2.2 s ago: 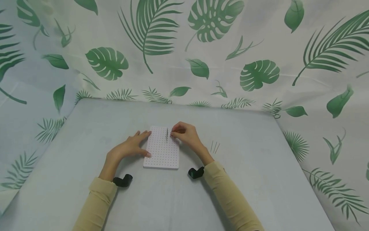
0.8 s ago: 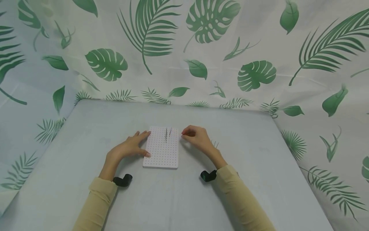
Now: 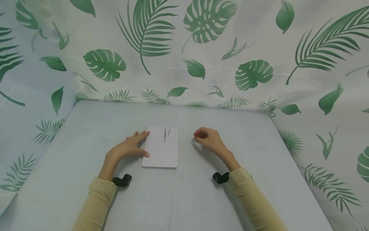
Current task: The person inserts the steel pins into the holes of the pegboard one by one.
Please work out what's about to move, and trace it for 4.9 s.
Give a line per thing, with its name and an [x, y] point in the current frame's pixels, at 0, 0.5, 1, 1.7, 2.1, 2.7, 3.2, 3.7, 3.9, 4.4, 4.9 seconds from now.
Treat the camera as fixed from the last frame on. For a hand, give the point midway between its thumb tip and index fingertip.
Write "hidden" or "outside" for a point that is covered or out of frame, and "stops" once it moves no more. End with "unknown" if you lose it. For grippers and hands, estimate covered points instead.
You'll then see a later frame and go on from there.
thin steel pin: [209, 144] [209, 144] [209, 144] [210, 145] [210, 146] [207, 144] [197, 140] [191, 139] [188, 139] [183, 137] [179, 136]
right hand: [200, 137] [211, 140] [217, 143] [216, 145] [217, 142] [213, 141] [203, 138] [198, 135] [196, 134] [192, 131] [188, 130]

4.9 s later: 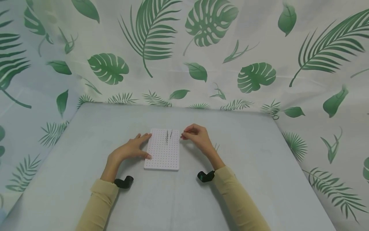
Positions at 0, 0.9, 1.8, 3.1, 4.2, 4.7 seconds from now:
thin steel pin: [181, 138] [173, 138] stops
right hand: [190, 133] [181, 135] [177, 136] [187, 138] [214, 142] [225, 144]

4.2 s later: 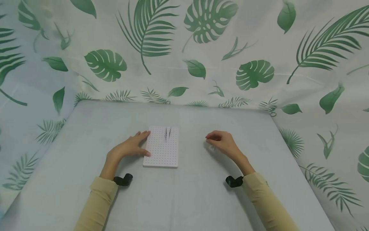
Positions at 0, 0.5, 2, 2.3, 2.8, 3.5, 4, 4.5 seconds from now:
thin steel pin: [214, 145] [214, 145] [212, 144] [206, 142] [198, 141] [185, 138] [177, 137] [172, 136]
right hand: [213, 139] [223, 141] [219, 140] [213, 139] [204, 137] [192, 134] [186, 133] [181, 134]

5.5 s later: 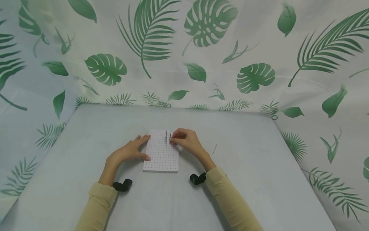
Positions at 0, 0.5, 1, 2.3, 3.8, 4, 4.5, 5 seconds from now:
right hand: [178, 140] [177, 140] [181, 141] [209, 142] [222, 147] [223, 146] [220, 144] [218, 144]

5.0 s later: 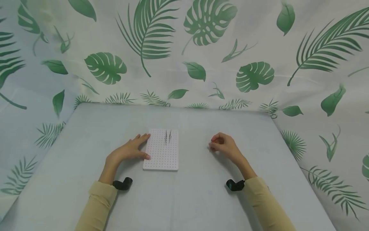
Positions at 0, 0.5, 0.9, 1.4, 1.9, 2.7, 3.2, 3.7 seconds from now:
thin steel pin: [210, 146] [205, 144] [199, 143] [191, 142] [185, 141] [177, 140] [172, 140] [171, 141]
right hand: [217, 143] [212, 141] [206, 139] [199, 138] [194, 137] [185, 137] [180, 139] [180, 139]

